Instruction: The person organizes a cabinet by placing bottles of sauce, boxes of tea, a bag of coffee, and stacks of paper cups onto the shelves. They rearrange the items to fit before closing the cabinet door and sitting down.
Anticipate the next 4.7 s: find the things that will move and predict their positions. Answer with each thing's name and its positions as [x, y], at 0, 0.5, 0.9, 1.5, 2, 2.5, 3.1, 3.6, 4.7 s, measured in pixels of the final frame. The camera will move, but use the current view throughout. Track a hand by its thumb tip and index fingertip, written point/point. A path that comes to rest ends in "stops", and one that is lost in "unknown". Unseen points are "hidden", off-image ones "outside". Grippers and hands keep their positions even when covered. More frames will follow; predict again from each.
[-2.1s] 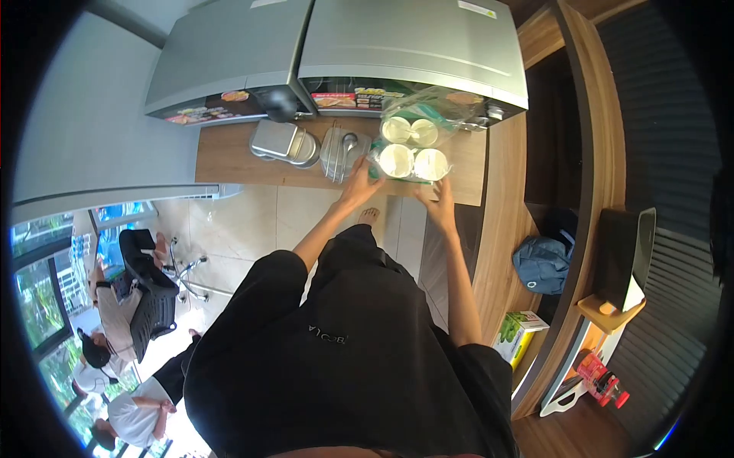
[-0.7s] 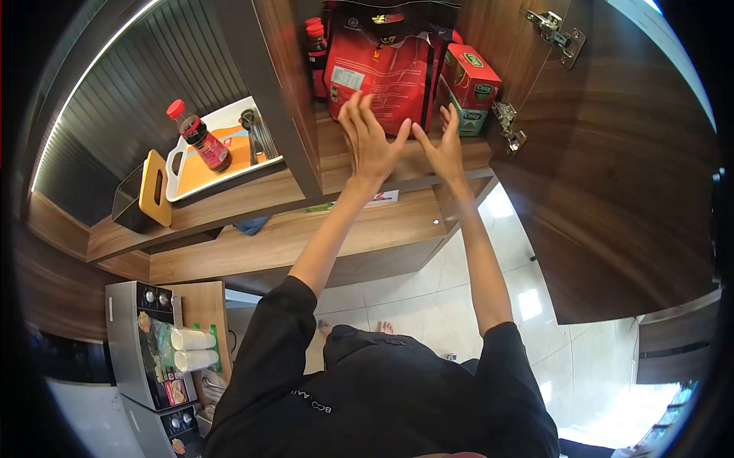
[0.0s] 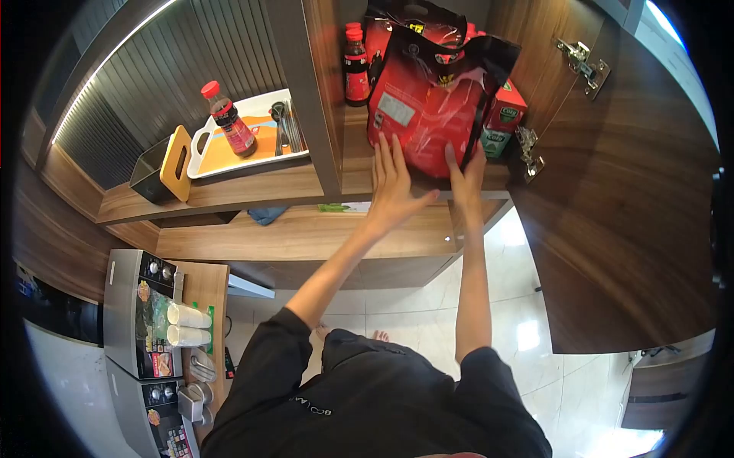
red and black coffee bag: [430, 105] [437, 116] [448, 212] [376, 292] [275, 242] [268, 231] stops
green Cozy tea box: [494, 141] [494, 141] [494, 141] [494, 141] [494, 141] [494, 141] [494, 141] [494, 141] [452, 134]
red Cozy tea box: [507, 106] [507, 106] [507, 106] [507, 106] [507, 106] [507, 106] [507, 106] [507, 106] [469, 98]
left hand: [435, 187]/[390, 135] [391, 105]/[371, 95] [389, 216]/[379, 201] [330, 302]/[326, 302] [236, 255]/[234, 252] [249, 249]/[238, 243] [373, 281]/[379, 263] [483, 166]/[465, 128] [463, 152]/[439, 122]
right hand: [445, 149]/[478, 139] [473, 125]/[488, 112] [515, 211]/[506, 211] [402, 270]/[403, 276] [289, 223]/[294, 221] [310, 261]/[310, 257] [405, 271]/[406, 268] [481, 159]/[508, 154] outside

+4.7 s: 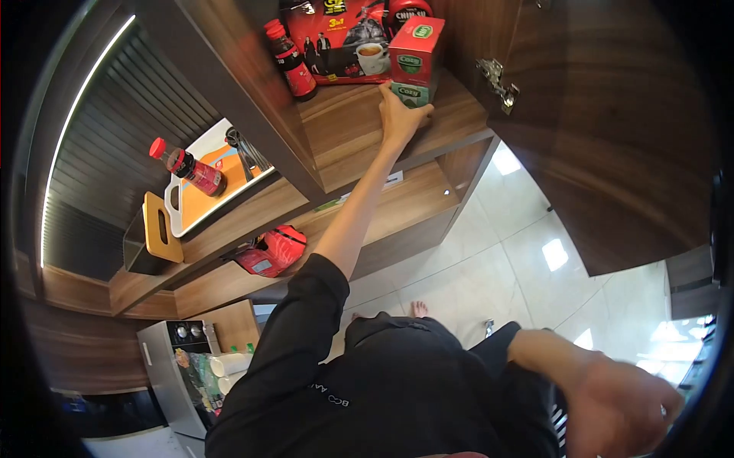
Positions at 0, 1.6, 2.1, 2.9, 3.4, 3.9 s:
green Cozy tea box: [413, 90] hidden hidden [400, 103] [406, 129] [409, 131]
red Cozy tea box: [416, 49] hidden hidden hidden [396, 87] [400, 89]

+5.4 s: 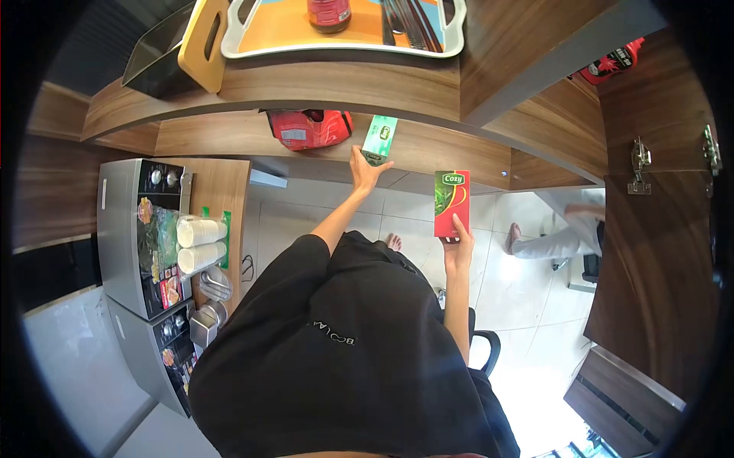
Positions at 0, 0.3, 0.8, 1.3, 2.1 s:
red Cozy tea box: [452, 204] [459, 211] [401, 139] [373, 132] [436, 154]
left hand: [393, 161]/[365, 148] [388, 167]/[360, 145] [344, 217]/[336, 208] [318, 219]/[312, 213] [585, 176]/[590, 143]
right hand: [456, 217]/[458, 212] [461, 232]/[470, 226] [403, 146]/[427, 145] [362, 142]/[404, 137] [592, 177]/[594, 180]

